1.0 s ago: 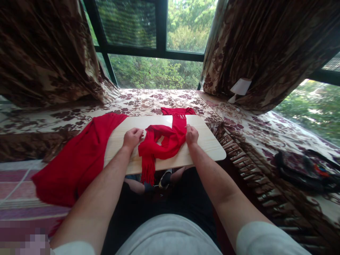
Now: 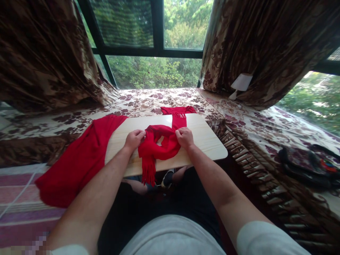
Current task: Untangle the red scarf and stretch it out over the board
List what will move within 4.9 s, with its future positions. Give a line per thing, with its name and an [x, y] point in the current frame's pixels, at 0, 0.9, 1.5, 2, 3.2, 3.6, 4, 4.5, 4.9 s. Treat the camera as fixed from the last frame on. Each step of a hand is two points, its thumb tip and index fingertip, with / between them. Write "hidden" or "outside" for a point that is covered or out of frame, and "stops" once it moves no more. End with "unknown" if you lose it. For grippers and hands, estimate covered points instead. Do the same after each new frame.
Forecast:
red fringed scarf: [169, 145] [171, 144] [171, 144] [168, 142] [167, 148] [161, 149] [164, 148] [168, 146] [171, 144]
left hand: [145, 133]/[146, 134] [149, 136]/[150, 134] [162, 153]/[162, 147] [142, 137]/[143, 135] [137, 135]/[140, 134] stops
right hand: [177, 130]/[176, 136] [194, 124]/[189, 127] [193, 124]/[188, 128] [192, 124]/[187, 128] [178, 129]/[178, 134] [162, 152]/[160, 146] [168, 134]/[167, 135] [195, 117]/[193, 118] [192, 126]/[194, 126]

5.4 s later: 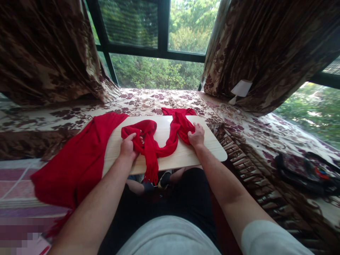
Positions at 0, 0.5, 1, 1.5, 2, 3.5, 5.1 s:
red fringed scarf: [171, 145] [171, 145] [171, 142] [172, 139] [173, 138] [168, 140] [166, 144]
left hand: [136, 134]/[140, 132] [136, 134]/[140, 132] [135, 134]/[139, 131] [135, 134]/[138, 130] [136, 135]/[138, 130] [143, 134]/[145, 138] [132, 130]/[140, 132]
right hand: [191, 132]/[194, 124] [178, 138]/[172, 128] [185, 139]/[183, 136] [188, 141]/[186, 132] [159, 146]/[164, 144] [168, 121]/[165, 113] [167, 126]/[164, 123]

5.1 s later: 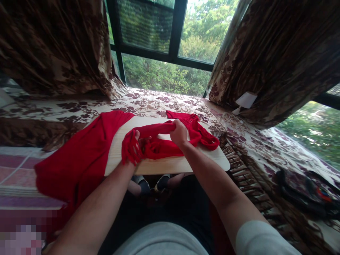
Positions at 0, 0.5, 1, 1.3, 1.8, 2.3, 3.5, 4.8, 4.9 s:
red fringed scarf: [170, 147] [174, 138] [186, 117] [184, 124] [177, 126] [177, 121] [190, 118] [173, 127] [171, 126]
left hand: [139, 130]/[146, 133] [132, 129]/[138, 128] [104, 135]/[115, 135] [130, 165]/[139, 168] [173, 136]/[169, 126] [154, 121]/[156, 125] [131, 146]/[141, 141] [150, 138]/[147, 125] [152, 141]/[152, 129]
right hand: [173, 130]/[171, 126] [192, 114]/[192, 108] [198, 112]/[196, 110] [193, 110]/[194, 112] [181, 113]/[182, 114] [183, 131]/[183, 130] [228, 108]/[222, 114] [173, 133]/[174, 129] [169, 136]/[170, 128]

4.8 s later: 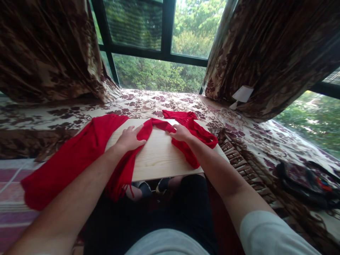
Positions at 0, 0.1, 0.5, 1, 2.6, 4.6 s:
red fringed scarf: [169, 127] [167, 127] [166, 127] [167, 127] [176, 139] [174, 127]
left hand: [146, 141]/[141, 127] [148, 143]/[147, 131] [147, 142]/[146, 133] [148, 142]/[142, 134] stops
right hand: [169, 134]/[171, 129] [166, 137]/[166, 129] [164, 140]/[165, 131] [164, 141]/[165, 131] [194, 138]/[190, 136] [179, 129]/[178, 125]

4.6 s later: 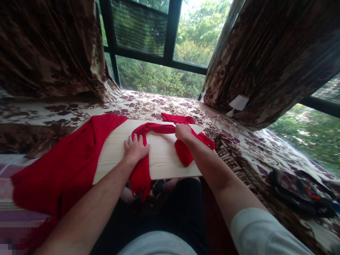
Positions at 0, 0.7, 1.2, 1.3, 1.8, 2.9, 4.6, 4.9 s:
red fringed scarf: [172, 130] [170, 138] [170, 141] [170, 141] [172, 133] [175, 119] [171, 120] [170, 116]
left hand: [147, 144]/[140, 135] [147, 144]/[140, 135] [148, 144]/[140, 136] [148, 144]/[140, 135] [148, 144]/[140, 136] [159, 140]/[149, 124] [119, 118]/[120, 119] [117, 118]/[118, 120]
right hand: [177, 132]/[176, 128] [174, 141]/[174, 137] [175, 146]/[173, 141] [176, 145]/[175, 142] [178, 137]/[178, 133] [188, 112]/[189, 110] [197, 120]/[195, 117] [207, 112]/[206, 108]

